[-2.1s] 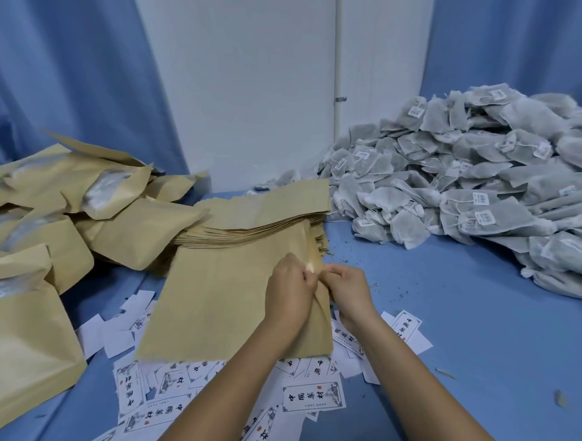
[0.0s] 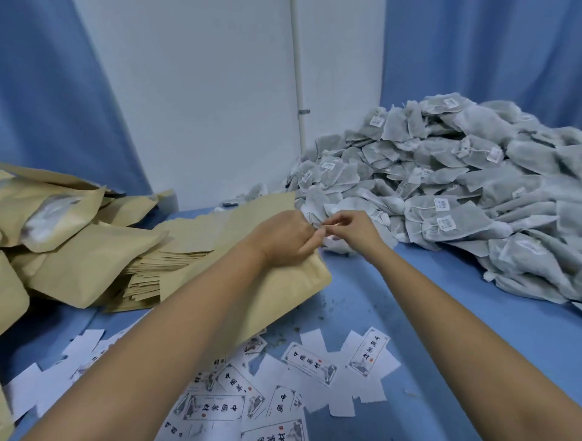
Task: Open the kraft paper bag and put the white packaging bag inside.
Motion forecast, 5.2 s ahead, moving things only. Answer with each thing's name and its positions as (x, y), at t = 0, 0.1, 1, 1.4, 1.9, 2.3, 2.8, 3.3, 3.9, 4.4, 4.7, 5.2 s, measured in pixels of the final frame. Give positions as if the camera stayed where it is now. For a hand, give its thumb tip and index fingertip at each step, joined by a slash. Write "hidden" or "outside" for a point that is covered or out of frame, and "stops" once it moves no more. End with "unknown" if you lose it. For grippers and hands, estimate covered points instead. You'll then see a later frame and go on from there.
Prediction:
kraft paper bag: (250, 289) (254, 280) (239, 296) (240, 297) (227, 309) (249, 302) (265, 287) (252, 296) (246, 302) (234, 335) (222, 341) (210, 342)
bunch of white sachets: (359, 235) (353, 232) (336, 254) (329, 224) (318, 260) hidden hidden hidden hidden hidden hidden hidden
bunch of white sachets: hidden hidden (367, 208) (367, 208) (367, 208) (367, 208) (354, 212) (365, 215) (361, 218) (341, 271) (333, 283) (354, 227)
left hand: (322, 226)/(296, 247) (324, 224)/(297, 245) (312, 241)/(287, 261) (316, 249)/(293, 270) (305, 247)/(288, 266) (329, 243)/(308, 259) (327, 222)/(307, 242) (320, 226)/(299, 245) (319, 235)/(295, 255) (313, 253)/(285, 274) (302, 254)/(274, 276) (287, 251)/(263, 274)

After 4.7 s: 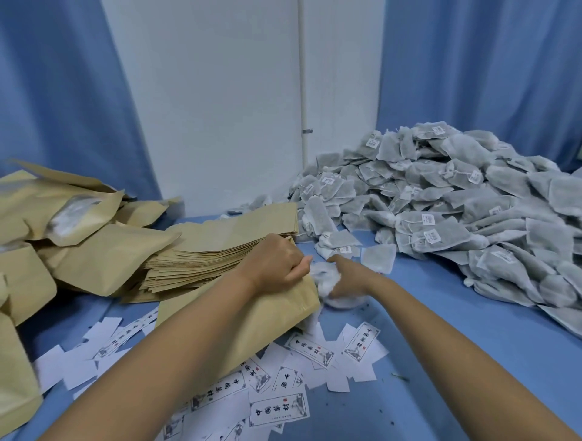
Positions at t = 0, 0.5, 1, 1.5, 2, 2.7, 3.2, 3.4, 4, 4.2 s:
kraft paper bag: (238, 320) (228, 321) (228, 322) (225, 324) (225, 325) (214, 323) (203, 308) (198, 305) (191, 315) (192, 314)
bunch of white sachets: (332, 280) (351, 232) (327, 267) (326, 270) (342, 246) (324, 235) (275, 288) hidden hidden hidden
left hand: (308, 250)/(283, 269) (295, 247)/(273, 267) (297, 250)/(275, 271) (293, 254)/(272, 274) (291, 254)/(271, 275) (279, 252)/(261, 274) (255, 233)/(248, 256) (284, 242)/(268, 262) (251, 242)/(236, 263) (251, 242)/(236, 263)
right hand: (322, 295)/(329, 260) (350, 230)/(363, 220) (324, 283)/(340, 239) (327, 294)/(338, 256) (357, 236)/(359, 237) (331, 230)/(328, 234) (257, 272)/(252, 271) (249, 273)/(234, 277) (297, 272)/(295, 269) (238, 369)/(242, 345)

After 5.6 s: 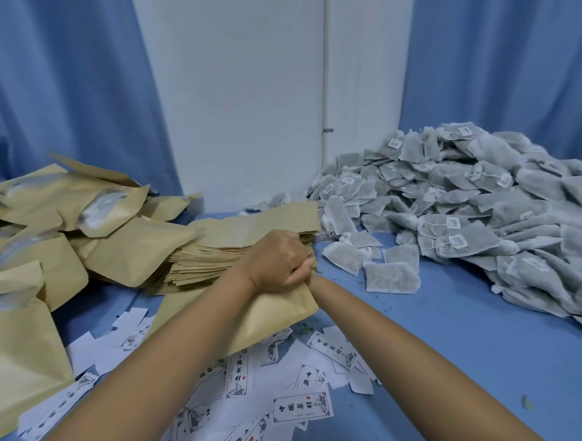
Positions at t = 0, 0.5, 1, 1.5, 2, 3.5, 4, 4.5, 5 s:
kraft paper bag: (236, 309) (247, 291) (262, 207) (271, 242) (264, 247) (274, 240) (277, 242) (282, 240) (265, 243)
left hand: (313, 252)/(294, 269) (319, 238)/(301, 256) (306, 237)/(299, 207) (267, 288)/(262, 272) (255, 294)/(253, 279) (273, 292)/(273, 284) (262, 295)/(266, 295) (258, 288)/(260, 287) (228, 275)/(236, 280)

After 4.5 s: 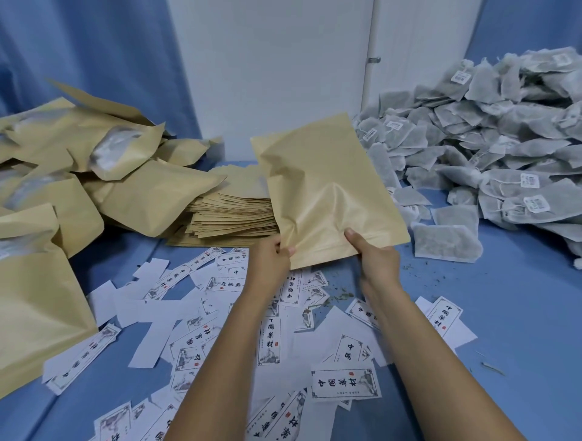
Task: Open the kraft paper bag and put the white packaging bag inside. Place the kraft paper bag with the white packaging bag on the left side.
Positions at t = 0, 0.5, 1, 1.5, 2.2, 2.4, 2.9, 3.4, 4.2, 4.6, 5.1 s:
kraft paper bag: (327, 191) (306, 194) (253, 155) outside outside outside outside hidden hidden hidden hidden
kraft paper bag with window: (241, 180) (241, 180) (241, 180) (241, 180) (241, 180) (241, 180) (278, 184) (308, 280) (304, 286) (303, 291) (308, 283)
left hand: (290, 247)/(293, 246) (256, 230)/(265, 237) (223, 179)/(217, 175) outside (169, 213)/(174, 230) (218, 207)/(225, 213) (292, 225)/(297, 213) (372, 251)/(365, 260) (364, 243)/(361, 253) (357, 256)/(365, 261) (371, 254)/(378, 247)
right hand: (345, 230)/(355, 230) (364, 225)/(356, 233) (327, 185)/(314, 184) (99, 171)/(89, 169) (175, 212)/(166, 223) (245, 196)/(247, 184) (322, 220)/(311, 218) (380, 250)/(373, 238) (369, 249)/(357, 248) (371, 265)/(360, 254) (372, 256)/(369, 255)

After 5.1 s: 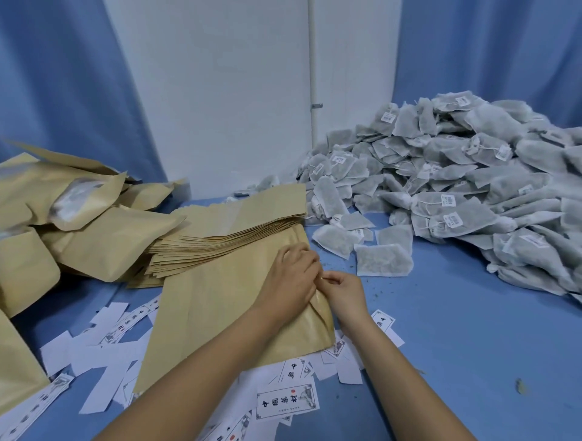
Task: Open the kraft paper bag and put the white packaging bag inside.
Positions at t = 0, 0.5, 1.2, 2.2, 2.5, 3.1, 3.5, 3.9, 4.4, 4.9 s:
kraft paper bag with window: (236, 309) (239, 310) (252, 304) (293, 292) (292, 298) (282, 288) (281, 285) (277, 287) (245, 296) (201, 305)
white sachets, small handful: (384, 260) (384, 260) (384, 260) (389, 232) (374, 239) hidden hidden hidden hidden hidden
left hand: (311, 278)/(316, 271) (303, 259)/(311, 272) (313, 245)/(318, 255) (328, 231)/(330, 237) (329, 229)/(331, 239) (321, 231)/(320, 238) (317, 218)/(314, 227) (316, 227)/(314, 237) (287, 218)/(288, 226) (240, 218)/(238, 229)
right hand: (313, 279)/(309, 279) (310, 282)/(301, 281) (330, 281)/(310, 295) (379, 230)/(384, 233) (370, 245)/(345, 247) (309, 259)/(309, 261) (320, 243)/(343, 215) (351, 232)/(354, 236) (326, 249)/(318, 246) (257, 236)/(241, 243)

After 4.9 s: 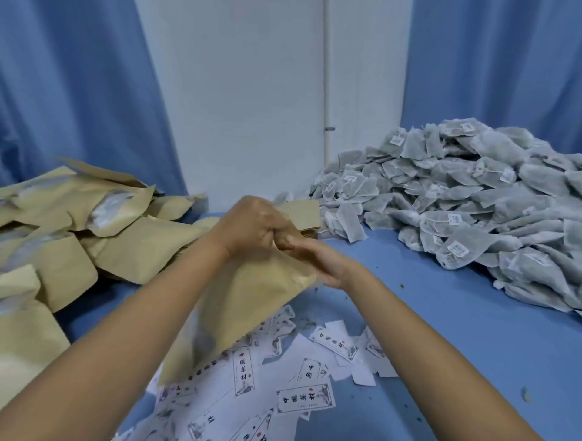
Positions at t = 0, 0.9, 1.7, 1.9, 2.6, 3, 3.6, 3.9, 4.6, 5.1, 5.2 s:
kraft paper bag with window: (236, 300) (215, 300) (241, 300) (239, 299) (224, 265) (291, 231) (267, 248) (266, 241) (267, 240) (272, 244) (271, 244)
left hand: (268, 227)/(265, 238) (236, 231)/(239, 237) (278, 236)/(280, 244) (271, 230)/(271, 240) (325, 246)/(325, 249) (264, 248)/(250, 247) (270, 285)/(261, 276) (266, 285)/(254, 270) (267, 283)/(256, 267) stops
right hand: (281, 244)/(266, 251) (313, 232)/(312, 232) unknown

